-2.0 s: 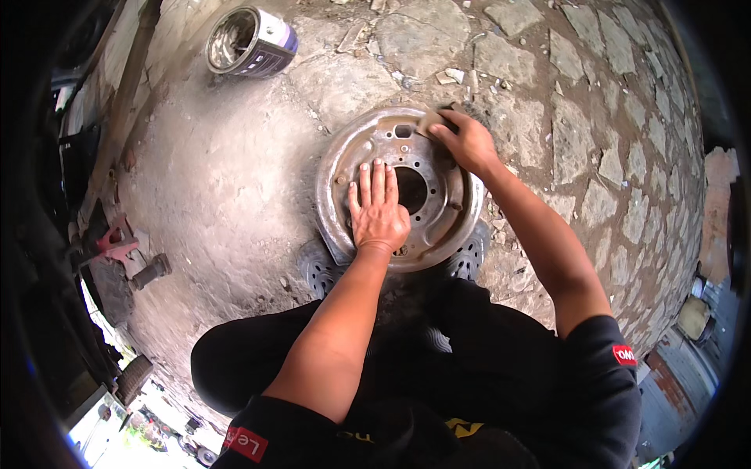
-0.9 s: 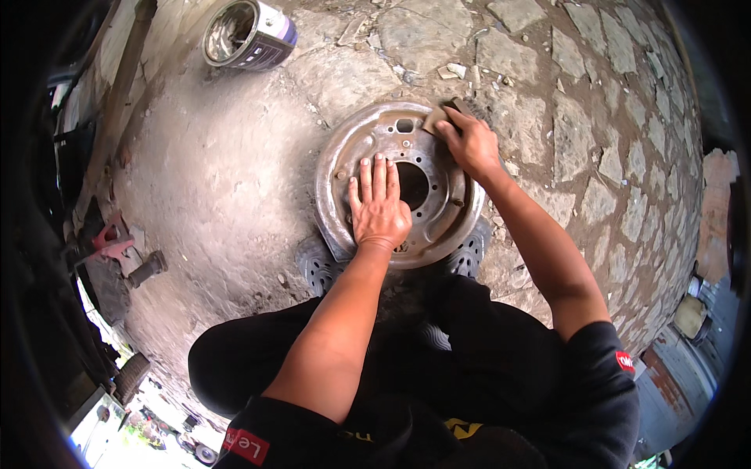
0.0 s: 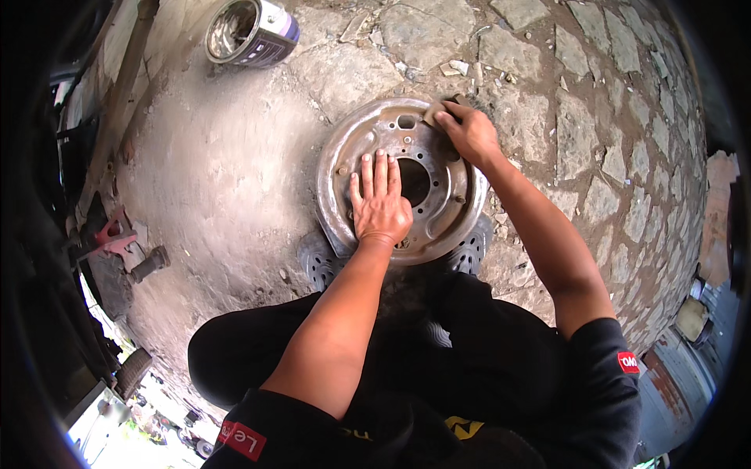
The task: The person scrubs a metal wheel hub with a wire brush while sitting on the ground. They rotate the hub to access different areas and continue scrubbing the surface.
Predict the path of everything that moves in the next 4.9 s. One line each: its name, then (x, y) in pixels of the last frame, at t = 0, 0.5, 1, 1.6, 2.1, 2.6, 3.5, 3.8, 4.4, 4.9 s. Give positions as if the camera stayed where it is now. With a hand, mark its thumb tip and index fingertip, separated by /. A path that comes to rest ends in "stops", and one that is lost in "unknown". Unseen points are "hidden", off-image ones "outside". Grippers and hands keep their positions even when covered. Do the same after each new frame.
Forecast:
brown sandpaper piece: (435, 115) (427, 107) (438, 115) (523, 131) (543, 177) stops
wooden-handled wire brush: (458, 101) (458, 101) (458, 101) (458, 101) (482, 134) (485, 134) (464, 133) (479, 154) (448, 72) (454, 79)
right hand: (437, 114)/(444, 104) (428, 108)/(433, 98) (440, 117)/(442, 103) (514, 121)/(518, 114) (502, 176)/(509, 156) (507, 165)/(509, 148) (482, 174)/(479, 142) (500, 189)/(497, 159) (473, 118)/(466, 87) (472, 121)/(469, 93)

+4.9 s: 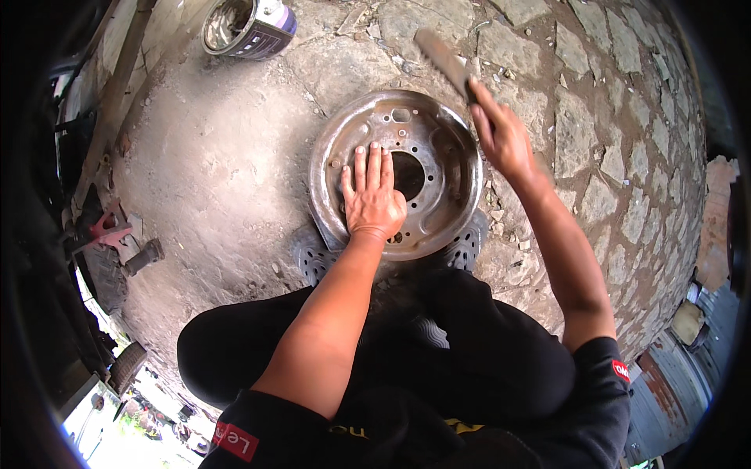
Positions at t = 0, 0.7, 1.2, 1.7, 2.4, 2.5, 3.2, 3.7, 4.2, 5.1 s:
brown sandpaper piece: (542, 174) (542, 174) (542, 174) (542, 174) (538, 167) (537, 166) (460, 121) (445, 109) (443, 116) (444, 126)
wooden-handled wire brush: (452, 70) (445, 96) (495, 164) (508, 141) (486, 142) (486, 142) (486, 142) hidden hidden hidden
right hand: (470, 115)/(467, 86) (467, 133)/(463, 106) (511, 200)/(514, 174) (503, 175)/(509, 148) (545, 177)/(544, 166) (544, 173)/(548, 157) (461, 114)/(472, 109) (436, 99)/(458, 97) (438, 108)/(456, 103) (432, 112)/(459, 89)

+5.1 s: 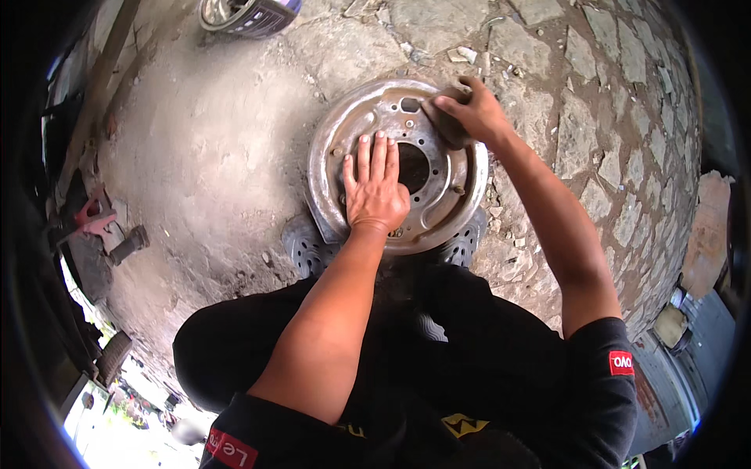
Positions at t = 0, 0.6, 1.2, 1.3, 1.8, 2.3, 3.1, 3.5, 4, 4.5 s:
brown sandpaper piece: (448, 116) (457, 116) (448, 113) (459, 117) (436, 109) (451, 105) (436, 97) (441, 98) (458, 106) (455, 99)
right hand: (436, 101)/(463, 79) (442, 102)/(466, 80) (438, 100)/(461, 77) (447, 102)/(467, 86) (429, 96)/(449, 79) (457, 92)/(460, 86) (422, 125)/(429, 83) (422, 119)/(434, 79) (431, 149)/(448, 106) (416, 123)/(445, 82)

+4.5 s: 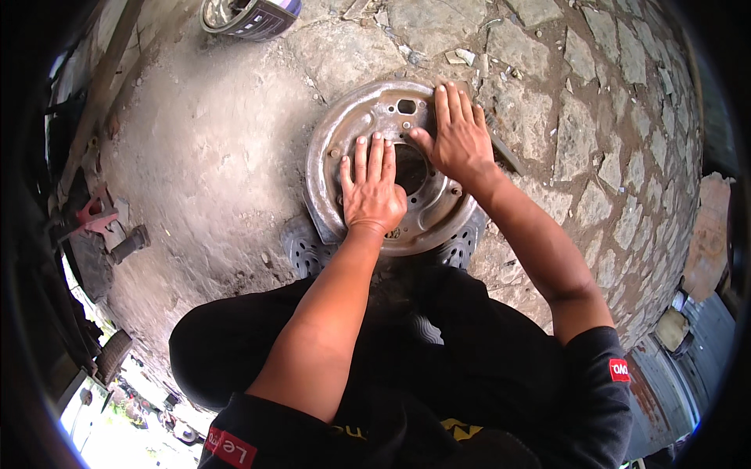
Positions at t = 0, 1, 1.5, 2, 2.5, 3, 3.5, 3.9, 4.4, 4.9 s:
brown sandpaper piece: (453, 103) (445, 105) (437, 104) (437, 101) (431, 102) (459, 118) (458, 117) (455, 114) (438, 109) (454, 110)
right hand: (414, 128)/(444, 86) (422, 126)/(444, 84) (413, 124)/(432, 83) (410, 127)/(430, 82) (404, 128)/(422, 85) (446, 144)/(455, 109) (449, 144)/(452, 107) (446, 147)/(448, 108) (429, 135)/(434, 96) (439, 139)/(444, 102)

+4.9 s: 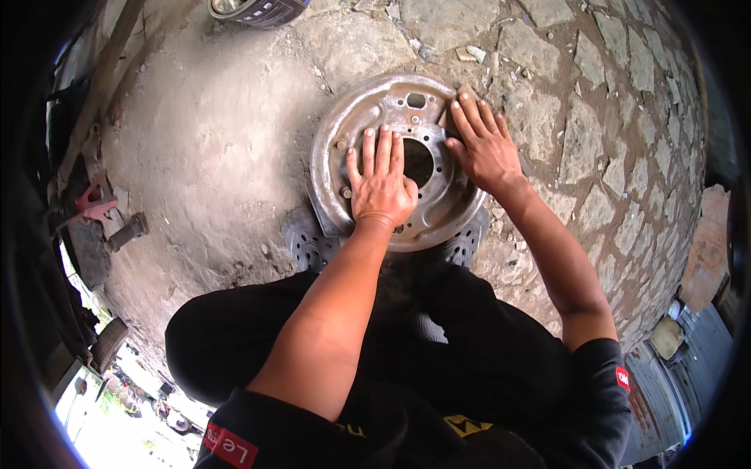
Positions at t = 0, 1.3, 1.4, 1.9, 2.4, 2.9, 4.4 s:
brown sandpaper piece: (461, 109) (455, 115) (452, 111) (442, 103) (459, 114) (447, 111) (399, 82)
right hand: (445, 138)/(452, 101) (448, 134)/(454, 98) (447, 132)/(453, 96) (437, 124)/(444, 89) (446, 142)/(457, 105) (428, 141)/(448, 99) (387, 111)/(405, 69)

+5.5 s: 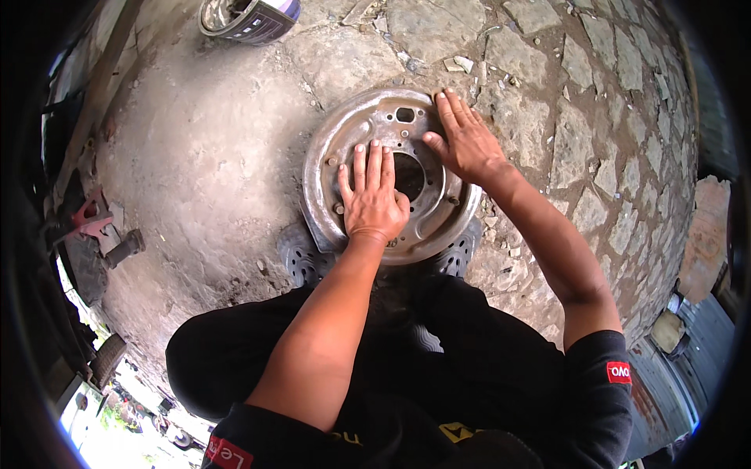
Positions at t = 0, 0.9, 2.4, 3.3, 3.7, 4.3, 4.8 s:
right hand: (424, 134)/(443, 94) (437, 157)/(448, 116) (420, 141)/(433, 100) (434, 158)/(447, 117) (430, 146)/(442, 105) (424, 133)/(438, 94) (418, 127)/(435, 90)

